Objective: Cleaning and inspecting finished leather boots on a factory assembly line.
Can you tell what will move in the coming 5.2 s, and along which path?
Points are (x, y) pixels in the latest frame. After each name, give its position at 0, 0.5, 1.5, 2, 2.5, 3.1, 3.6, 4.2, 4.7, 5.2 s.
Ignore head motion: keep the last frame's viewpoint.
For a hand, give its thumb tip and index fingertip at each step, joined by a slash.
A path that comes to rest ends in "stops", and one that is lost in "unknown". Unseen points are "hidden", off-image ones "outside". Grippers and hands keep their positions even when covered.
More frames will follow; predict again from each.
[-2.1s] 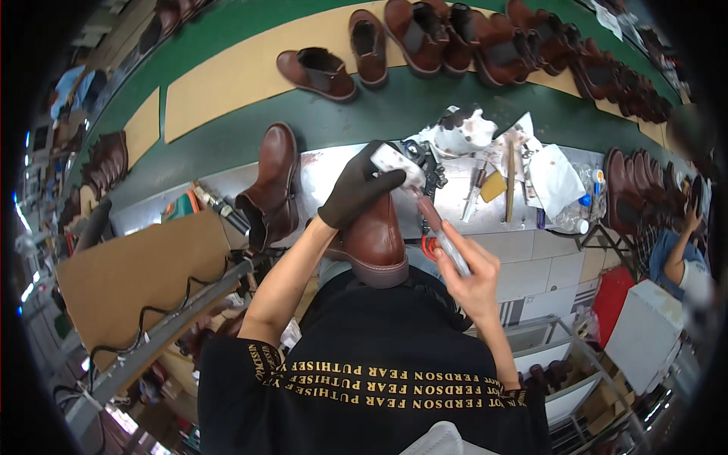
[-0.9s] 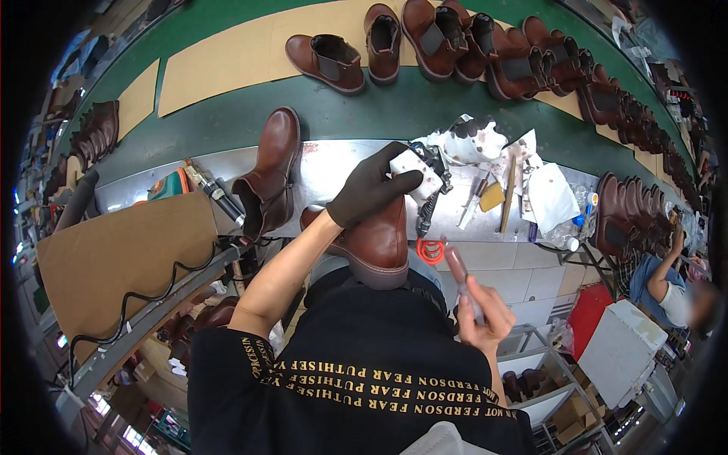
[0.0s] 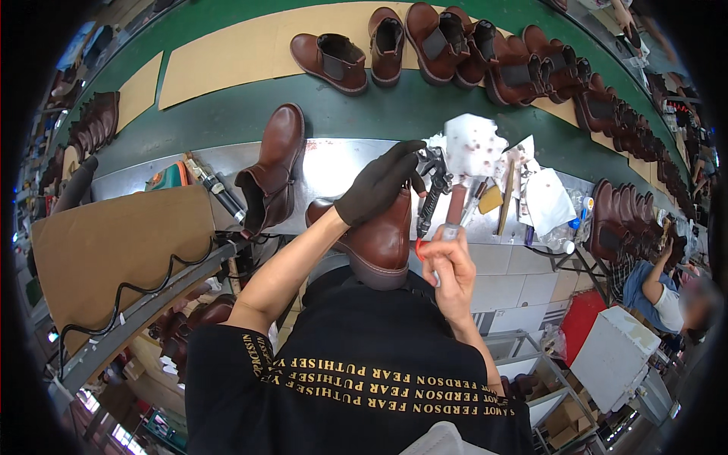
brown leather ankle boot: (378, 239) (378, 236) (350, 169) (360, 147) (268, 371) (228, 374) (222, 369) stops
brown leather ankle boot: (273, 171) (273, 171) (270, 157) (311, 163) (222, 345) (225, 382) stops
stained white wiping pad: (472, 146) (565, 171) hidden hidden hidden hidden hidden hidden hidden hidden
syringe of brown paste: (453, 216) (523, 219) hidden hidden hidden hidden hidden hidden hidden hidden
red basket of white rags: hidden hidden hidden (254, 416) (254, 416) (254, 416) (255, 407) (303, 447) (409, 453) (408, 454)
left hand: (414, 161)/(423, 149) (413, 164)/(420, 176) (290, 197)/(270, 192) (380, 173)/(369, 173) (260, 373)/(253, 362) (230, 376)/(233, 378) (277, 397)/(280, 396) (325, 423)/(323, 420) (403, 437)/(412, 432) (393, 433)/(390, 431)
right hand: (424, 265)/(422, 250) (492, 225)/(515, 205) (521, 198)/(535, 194) (400, 121)/(395, 121) (386, 171)/(384, 157) (278, 310)/(275, 300) (281, 362)/(276, 356) (270, 352)/(265, 349) (274, 349)/(270, 344) (295, 352)/(288, 345)

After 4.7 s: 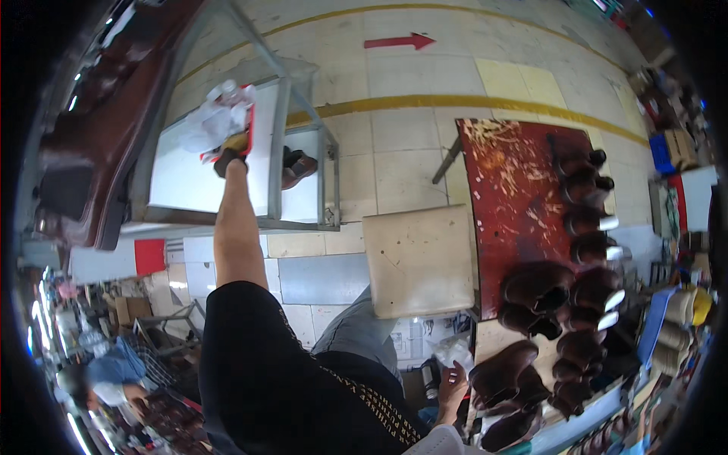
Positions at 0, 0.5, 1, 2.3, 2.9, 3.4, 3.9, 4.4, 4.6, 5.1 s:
red basket of white rags: (225, 122) (223, 133) (251, 270) hidden hidden hidden hidden hidden hidden hidden
left hand: (248, 141)/(240, 151) (266, 148)/(273, 144) (499, 309)/(500, 306) outside outside outside outside outside outside outside
right hand: (449, 371)/(455, 365) (422, 379)/(431, 378) outside outside outside outside outside outside outside outside

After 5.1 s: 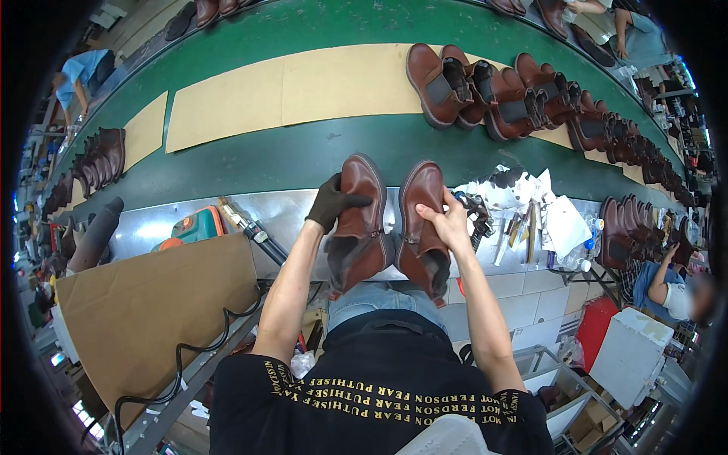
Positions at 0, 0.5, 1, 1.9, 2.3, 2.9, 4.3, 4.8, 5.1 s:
brown leather ankle boot: (359, 223) (398, 223) (370, 216) (387, 221) (391, 223) (389, 223) (382, 225) stops
brown leather ankle boot: (423, 230) (442, 226) (421, 218) (424, 202) (426, 196) (431, 213) (425, 223) (423, 220) (419, 222)
spray gun with cloth-wrapped cup: (480, 206) (480, 206) (469, 208) (462, 211) (457, 204) (481, 234) (490, 230) (488, 227) (507, 225)
left hand: (369, 202)/(357, 180) (391, 183)/(396, 175) (387, 210)/(400, 209) (388, 184)/(398, 179) (395, 173)/(404, 170) (387, 180)/(395, 176) (381, 183)/(389, 182) (387, 178)/(395, 176) (383, 176)/(391, 173)
right hand: (416, 211)/(434, 188) (421, 221)/(465, 199) (447, 251)/(460, 241) (432, 266)/(446, 244) (431, 255)/(442, 243) (447, 280)/(456, 274) (460, 271)/(467, 266) (457, 276)/(472, 259) (471, 260)/(474, 264)

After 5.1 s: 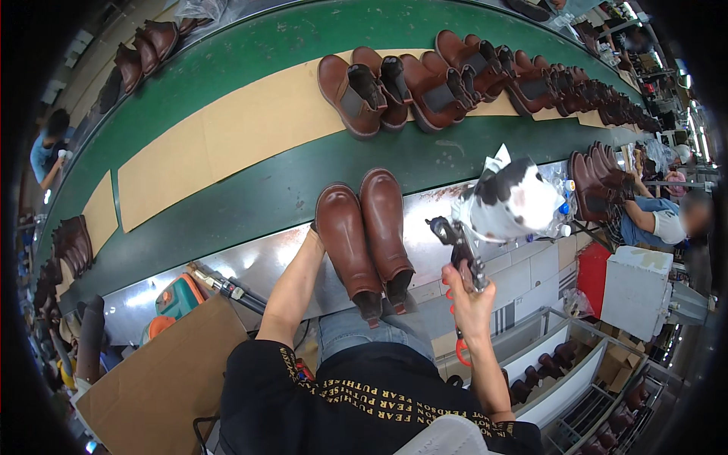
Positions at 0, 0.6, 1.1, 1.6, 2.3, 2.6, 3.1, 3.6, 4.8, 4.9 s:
brown leather ankle boot: (347, 246) (348, 246) (344, 248) (343, 230) (341, 227) (344, 220) (344, 222) (343, 242) (366, 242) (373, 235)
brown leather ankle boot: (386, 233) (388, 238) (384, 239) (383, 210) (383, 208) (384, 203) (384, 205) (385, 225) (322, 266) (326, 253)
spray gun with cloth-wrapped cup: (470, 226) (448, 208) (442, 206) (447, 203) (494, 254) (482, 223) (461, 231) (475, 210) (445, 217) (443, 218)
left hand: (338, 197)/(345, 193) (284, 202)/(297, 198) (332, 272)/(347, 251) (413, 256)/(369, 222) (421, 253)/(370, 216) (418, 250)/(368, 212) (384, 249)/(361, 210) (338, 284)/(359, 225) (350, 252)/(367, 237) (334, 239)/(349, 223)
right hand: (442, 269)/(446, 272) (431, 236)/(441, 239) (410, 247)/(399, 251) (436, 231)/(437, 225) (480, 304)/(485, 287) (467, 283)/(473, 258) (445, 295)/(453, 264) (454, 258)/(458, 253) (425, 228)/(429, 209) (458, 246)/(471, 227)

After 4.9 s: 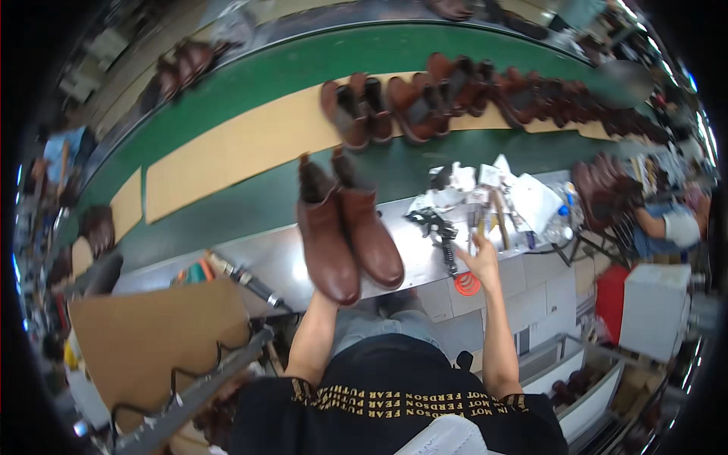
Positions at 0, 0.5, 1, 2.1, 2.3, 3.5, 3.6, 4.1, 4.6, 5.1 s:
brown leather ankle boot: (369, 225) (355, 214) (344, 215) hidden hidden hidden hidden hidden hidden hidden
brown leather ankle boot: (326, 239) (319, 229) (309, 232) hidden hidden hidden hidden hidden hidden hidden
spray gun with cloth-wrapped cup: (439, 218) (428, 214) (416, 216) (431, 201) (405, 219) (379, 208) (353, 213) (360, 218) (368, 217) (378, 193)
left hand: (332, 224)/(348, 213) (312, 210)/(332, 197) (308, 218)/(320, 206) unknown
right hand: (454, 245)/(467, 228) (415, 253)/(416, 241) (400, 259)/(412, 264) (412, 253)/(422, 247) (400, 275)/(405, 252) (377, 262)/(378, 248) (358, 265)/(359, 244) (360, 277)/(367, 248) (364, 281)/(371, 257) (363, 256)/(371, 226)

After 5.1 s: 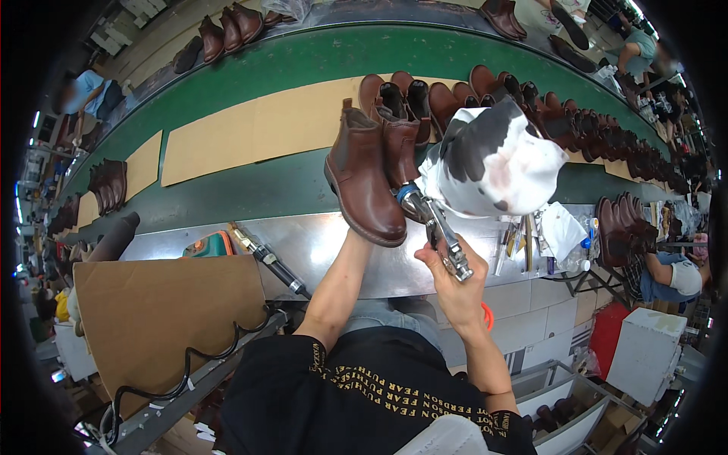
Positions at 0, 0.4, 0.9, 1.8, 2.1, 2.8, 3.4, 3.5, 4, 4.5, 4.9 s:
spray gun with cloth-wrapped cup: (447, 199) (413, 217) (455, 205) (442, 201) (430, 200) (432, 203) (436, 185) (438, 177) (423, 206) (440, 198) (438, 211)
right hand: (419, 258)/(431, 230) (404, 278)/(410, 257) (427, 255)/(439, 234) (419, 256)/(427, 236) (420, 261)/(430, 236) (417, 259)/(428, 232) (413, 242)/(422, 231) (414, 233)/(426, 239) (406, 265)/(416, 237) (421, 250)/(429, 231) (421, 261)/(430, 242)

